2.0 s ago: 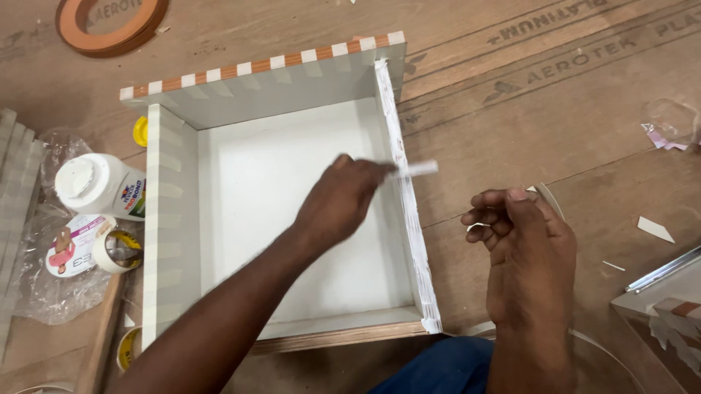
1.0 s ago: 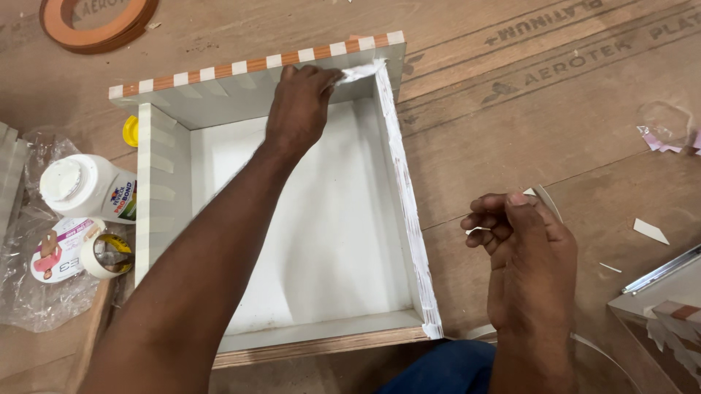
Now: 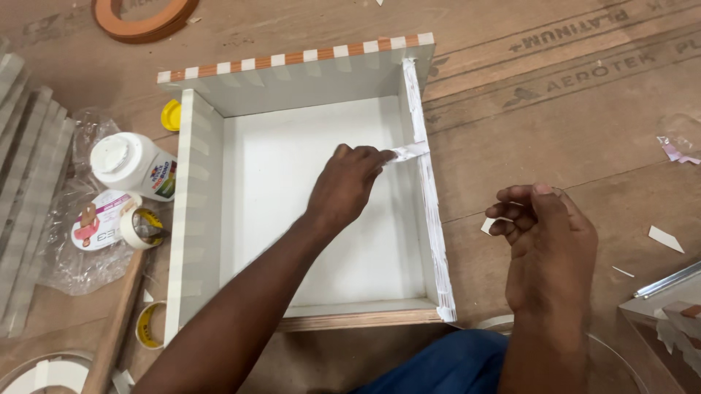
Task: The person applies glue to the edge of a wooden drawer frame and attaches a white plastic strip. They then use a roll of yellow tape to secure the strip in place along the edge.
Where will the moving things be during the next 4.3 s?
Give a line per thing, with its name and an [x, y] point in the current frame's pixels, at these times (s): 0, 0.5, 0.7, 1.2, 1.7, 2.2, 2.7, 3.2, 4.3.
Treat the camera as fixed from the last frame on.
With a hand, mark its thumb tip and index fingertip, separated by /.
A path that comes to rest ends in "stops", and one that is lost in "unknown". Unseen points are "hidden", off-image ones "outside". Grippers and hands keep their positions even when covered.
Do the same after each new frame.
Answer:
small brown glue spreader: [405, 153] [170, 191] [97, 177] [93, 174] [103, 193] stops
long white plastic edge strip: [608, 351] hidden hidden hidden hidden hidden hidden outside outside
left hand: [376, 170]/[392, 156] [158, 194]/[159, 185] [83, 197]/[74, 195] [102, 183]/[99, 176] [118, 226]/[115, 206] [274, 354]/[263, 351] outside/[321, 388] outside outside/[90, 378]
right hand: [542, 187]/[518, 196] [516, 189]/[499, 191] [503, 186]/[488, 190] [480, 185]/[469, 192] [571, 201]/[562, 204] [527, 334]/[517, 308] [565, 339]/[550, 322] outside outside

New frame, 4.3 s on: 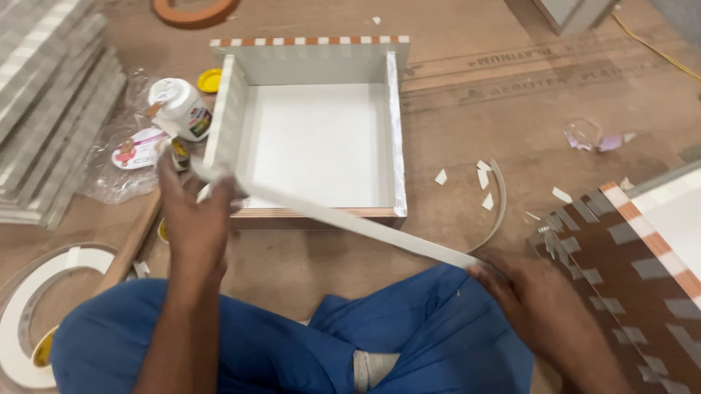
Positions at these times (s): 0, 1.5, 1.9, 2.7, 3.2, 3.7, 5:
long white plastic edge strip: [350, 222] [413, 177] [400, 160] [399, 155] [394, 149] stops
left hand: [230, 175]/[180, 139] [402, 253]/[413, 248] [402, 247]/[396, 232] [408, 245]/[400, 229] [397, 237]/[393, 225] [397, 238]/[387, 235] [382, 199]/[377, 196]
right hand: [470, 275]/[476, 274] [412, 90]/[425, 61] [384, 76]/[396, 62] [379, 70]/[394, 61] [380, 73]/[390, 71] [380, 71]/[389, 66] [401, 201]/[405, 208]

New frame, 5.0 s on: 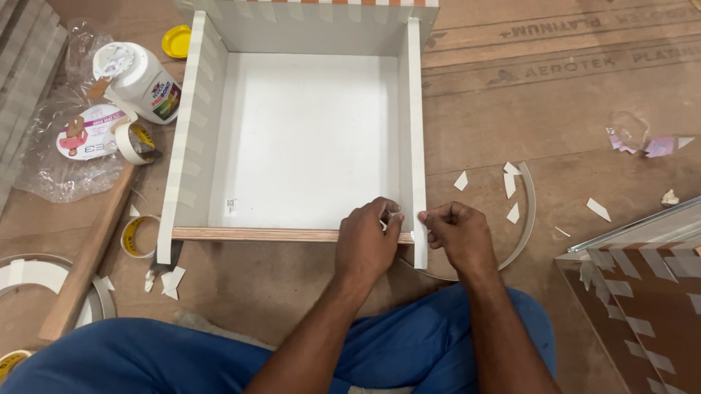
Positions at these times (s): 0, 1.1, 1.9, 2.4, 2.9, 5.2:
long white plastic edge strip: [417, 144] [417, 142] [419, 133] [416, 137] [417, 136] [434, 117]
masking tape roll with yellow core: [11, 364] hidden hidden hidden hidden [22, 340]
left hand: [403, 215]/[396, 209] [422, 12]/[406, 24] [424, 199]/[392, 188] [418, 74]/[396, 72] [416, 8]/[398, 21] [38, 340]/[27, 336]

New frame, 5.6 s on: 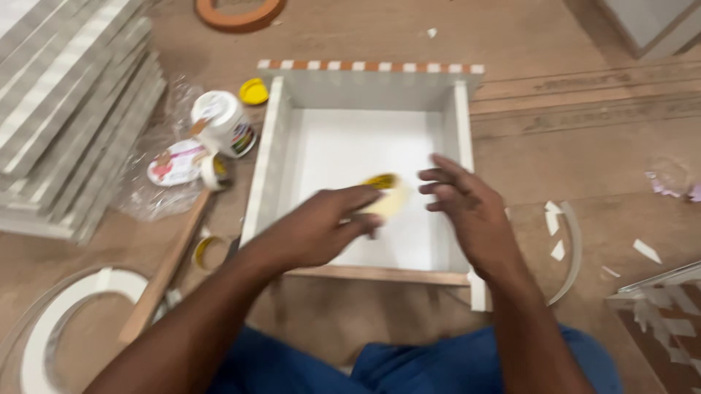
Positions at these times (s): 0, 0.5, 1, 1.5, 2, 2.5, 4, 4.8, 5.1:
masking tape roll with yellow core: [384, 195] [450, 100] [418, 102] [421, 110] [421, 130] [421, 127] [413, 130] [415, 139] [413, 139]
left hand: [364, 222]/[370, 200] [457, 104]/[450, 113] [431, 87]/[422, 100] [432, 91]/[425, 101] [445, 103]/[422, 121] [446, 99]/[427, 116] [434, 115]/[422, 124] [440, 123]/[425, 133] [439, 122]/[426, 133]
right hand: [443, 187]/[436, 166] [470, 94]/[472, 96] [470, 77]/[465, 87] [464, 84]/[460, 92] [452, 103]/[444, 112] [443, 88]/[461, 94] [468, 104]/[456, 112] [442, 109]/[458, 105] [444, 118]/[464, 95]

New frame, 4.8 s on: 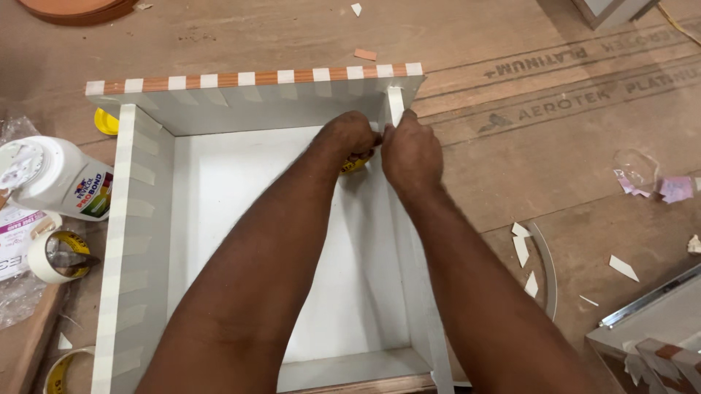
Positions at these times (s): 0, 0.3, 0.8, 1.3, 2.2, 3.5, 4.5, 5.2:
masking tape roll with yellow core: [355, 162] [352, 164] [354, 185] [342, 205] [362, 175] [358, 236] [351, 219] [357, 225]
left hand: [386, 139]/[368, 152] [383, 140]/[368, 156] [370, 157]/[366, 166] [354, 169]/[346, 194] [374, 162]/[360, 176] [382, 195]/[373, 209] [381, 200]/[366, 215] [398, 204]/[369, 221]
right hand: [386, 128]/[406, 121] [390, 139]/[414, 107] [393, 138]/[408, 112] [385, 145]/[400, 151] [427, 146]/[423, 151] [388, 160]/[416, 155] [429, 180]/[422, 184] [398, 192]/[416, 203]

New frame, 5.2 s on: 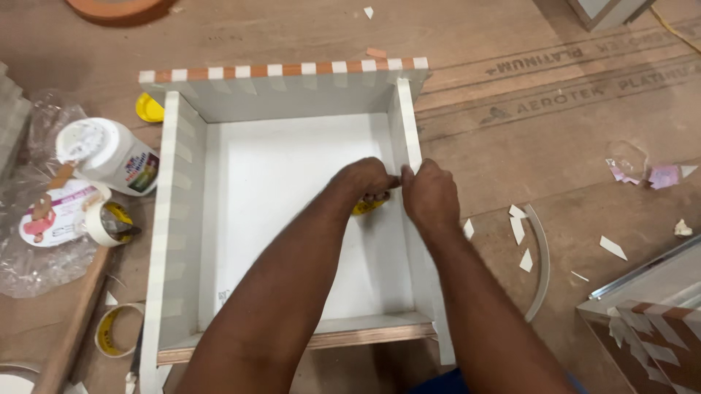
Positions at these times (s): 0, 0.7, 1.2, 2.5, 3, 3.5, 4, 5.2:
masking tape roll with yellow core: [368, 202] [380, 204] [385, 212] [369, 267] [398, 250] [370, 267] [367, 269] [386, 285]
left hand: [406, 183]/[379, 198] [389, 209]/[383, 219] [395, 209]/[382, 221] [393, 231]/[375, 250] [409, 259]/[402, 258] [403, 250]/[378, 267] [405, 248]/[372, 264] [401, 285]/[390, 295]
right hand: [406, 168]/[422, 179] [410, 189]/[427, 171] [452, 193]/[441, 198] [405, 209]/[429, 198] [449, 225]/[445, 228] [429, 231]/[415, 234] [411, 247]/[424, 257] [458, 259]/[452, 262]

